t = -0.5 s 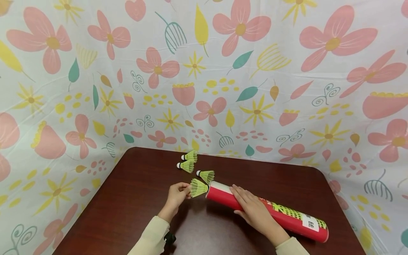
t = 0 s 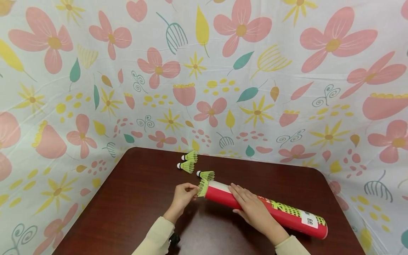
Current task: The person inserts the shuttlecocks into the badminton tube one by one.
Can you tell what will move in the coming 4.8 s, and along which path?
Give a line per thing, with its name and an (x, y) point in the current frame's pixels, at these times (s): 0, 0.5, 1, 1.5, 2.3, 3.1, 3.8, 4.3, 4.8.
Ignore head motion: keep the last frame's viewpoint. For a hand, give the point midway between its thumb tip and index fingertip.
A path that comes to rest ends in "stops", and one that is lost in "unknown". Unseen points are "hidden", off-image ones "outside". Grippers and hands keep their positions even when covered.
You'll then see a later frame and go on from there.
yellow shuttlecock: (206, 175) (206, 175) (206, 175) (206, 175) (207, 176) (203, 178) (198, 183) (199, 183) (202, 186)
left hand: (206, 188) (209, 188) (212, 189) (210, 184) (213, 175) (205, 176) (198, 178) (199, 179) (203, 182)

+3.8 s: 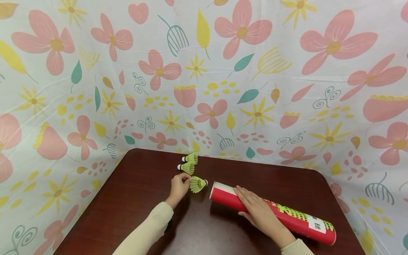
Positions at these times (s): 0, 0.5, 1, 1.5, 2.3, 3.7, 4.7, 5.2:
yellow shuttlecock: (198, 184) (200, 185) (202, 187) (206, 190) (207, 190) hidden hidden hidden
left hand: (199, 180) (199, 181) (203, 183) (211, 186) (214, 188) (212, 184) (194, 168) (195, 167)

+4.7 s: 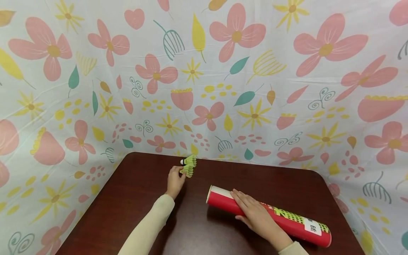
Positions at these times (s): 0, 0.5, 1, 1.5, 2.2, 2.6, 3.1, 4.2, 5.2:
yellow shuttlecock: (187, 171) (187, 170) (187, 171) (184, 174) (185, 175) (192, 177) (198, 184) (203, 188) (205, 189)
left hand: (192, 170) (194, 170) (192, 172) (186, 170) (186, 171) (193, 174) (197, 179) (209, 185) (212, 187)

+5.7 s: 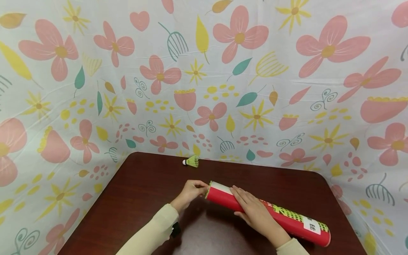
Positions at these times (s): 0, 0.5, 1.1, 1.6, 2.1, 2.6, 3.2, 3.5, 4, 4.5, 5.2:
yellow shuttlecock: (191, 161) (191, 161) (191, 161) (191, 161) (195, 161) (194, 162) (190, 165) (187, 168) (190, 173) (195, 176) (199, 184)
left hand: (216, 188) (216, 187) (206, 177) (198, 166) (204, 158) (201, 161) (192, 163) (188, 164) (190, 169) (194, 171) (201, 179)

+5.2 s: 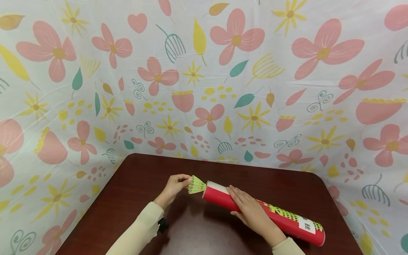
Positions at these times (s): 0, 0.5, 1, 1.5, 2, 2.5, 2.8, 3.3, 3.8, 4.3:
red badminton tube: (263, 212) (262, 213) (263, 214) (262, 214) (263, 215) (262, 214) (264, 214) (265, 214) (270, 209) (271, 205)
left hand: (199, 180) (206, 184) (208, 185) (210, 187) (212, 188) (212, 187) (209, 183) (200, 185) (196, 189) (194, 192)
right hand: (236, 202) (234, 203) (235, 203) (234, 203) (234, 204) (235, 203) (235, 202) (237, 199) (243, 188) (244, 184)

